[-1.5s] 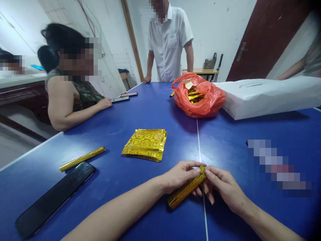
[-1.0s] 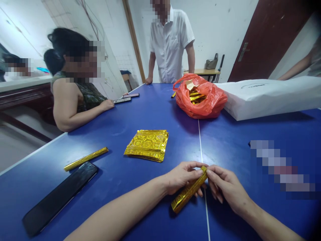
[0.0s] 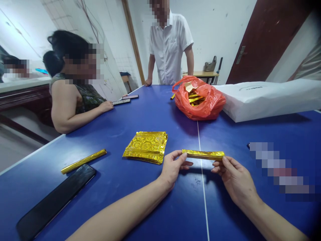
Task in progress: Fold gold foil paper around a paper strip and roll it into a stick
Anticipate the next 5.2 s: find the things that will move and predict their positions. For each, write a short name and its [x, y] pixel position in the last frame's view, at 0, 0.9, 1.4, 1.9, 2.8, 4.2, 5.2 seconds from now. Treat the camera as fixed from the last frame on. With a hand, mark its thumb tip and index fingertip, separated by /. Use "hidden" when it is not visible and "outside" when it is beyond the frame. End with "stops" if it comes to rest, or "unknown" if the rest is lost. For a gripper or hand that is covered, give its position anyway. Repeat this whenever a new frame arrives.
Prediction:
left hand: [189, 153]/[186, 154] [194, 159]/[194, 160] [189, 152]/[186, 151] [187, 151]/[183, 154] [186, 150]/[185, 155] [192, 157]/[187, 147] [189, 155]/[185, 149]

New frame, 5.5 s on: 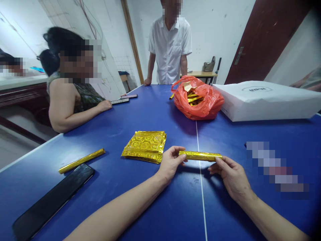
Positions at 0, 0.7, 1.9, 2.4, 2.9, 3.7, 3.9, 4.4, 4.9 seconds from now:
rolled gold foil stick: [201, 156] [201, 154] [199, 155] [200, 155] [199, 158] [195, 174] [191, 182] [190, 184] [193, 178]
left hand: [189, 155]/[185, 150] [188, 152]/[187, 154] [184, 149]/[177, 150] [184, 151]/[180, 154] [192, 157]/[190, 153] [198, 168]/[202, 159] [203, 174]/[210, 166] [205, 176]/[211, 167] [205, 178]/[207, 165]
right hand: [216, 158]/[212, 159] [218, 157]/[213, 156] [213, 160]/[212, 160] [214, 158]/[213, 161] [215, 157]/[212, 159] [208, 166]/[208, 177] [206, 167]/[208, 180] [205, 168]/[206, 180] [208, 166]/[206, 176]

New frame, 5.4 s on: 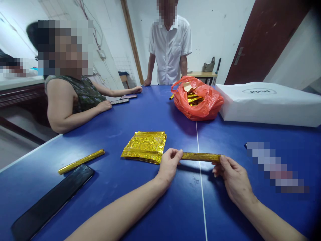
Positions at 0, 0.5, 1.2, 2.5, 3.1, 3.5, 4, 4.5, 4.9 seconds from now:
right hand: [220, 156]/[215, 160] [218, 158]/[214, 161] stops

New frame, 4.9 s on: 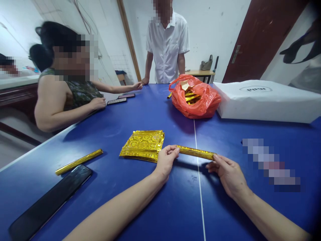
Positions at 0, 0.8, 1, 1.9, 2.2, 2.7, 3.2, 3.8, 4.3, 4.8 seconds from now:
rolled gold foil stick: [196, 153] [196, 158] [196, 159] [196, 159] [197, 161] [196, 161] [195, 165] [195, 167] [194, 170] [193, 170]
left hand: [181, 149]/[179, 151] [192, 160]/[189, 154] [193, 162]/[192, 155] [192, 159]/[192, 157] [195, 164]/[194, 158] [195, 170]/[198, 159] [197, 174]/[202, 162] [196, 175]/[203, 159] [197, 180]/[202, 156] [196, 177]/[203, 157]
right hand: [213, 155]/[209, 157] [213, 154]/[210, 159] [214, 153]/[209, 161] [213, 155]/[209, 159] [213, 155]/[208, 160] [213, 156]/[209, 157] [209, 159]/[206, 158] [209, 159]/[204, 159] [207, 162]/[203, 164] [205, 164]/[201, 168]

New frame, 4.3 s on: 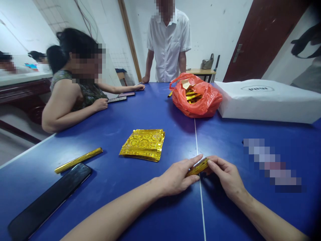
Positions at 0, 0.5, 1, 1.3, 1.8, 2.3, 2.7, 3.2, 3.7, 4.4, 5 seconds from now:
rolled gold foil stick: [195, 169] [194, 170] [195, 172] [198, 163] [201, 153] [199, 152] [201, 153] [201, 153] [200, 154] stops
left hand: [199, 180]/[204, 156] [197, 177]/[205, 157] [200, 183]/[206, 159] [198, 173]/[203, 159] [178, 143]/[175, 144] [185, 149]/[182, 154] [185, 150]/[182, 154] [186, 153]/[186, 155] [187, 151]/[186, 155] [188, 155]/[188, 155] [187, 156]/[187, 154]
right hand: [208, 162]/[204, 164] [206, 163]/[202, 168] [207, 163]/[202, 167] [214, 157]/[210, 160] [219, 152]/[218, 153] [217, 154]/[215, 155] [215, 154]/[211, 154] [213, 156]/[208, 157] [212, 157]/[207, 158] stops

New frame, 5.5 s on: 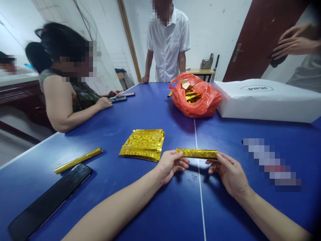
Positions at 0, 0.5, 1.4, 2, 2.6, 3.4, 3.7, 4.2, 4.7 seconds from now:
left hand: [184, 152]/[184, 155] [182, 152]/[183, 155] [181, 149]/[180, 150] [182, 150]/[180, 151] [183, 151]/[182, 151] [183, 151]/[178, 150] [178, 148]/[177, 148] [184, 157]/[182, 155] [183, 157]/[180, 156]
right hand: [216, 155]/[210, 153] [213, 157]/[209, 159] [215, 154]/[212, 159] [216, 154]/[212, 156] [215, 155]/[212, 154] [216, 153]/[213, 154] [227, 151]/[219, 157] [220, 152]/[216, 151] [209, 162]/[205, 158]

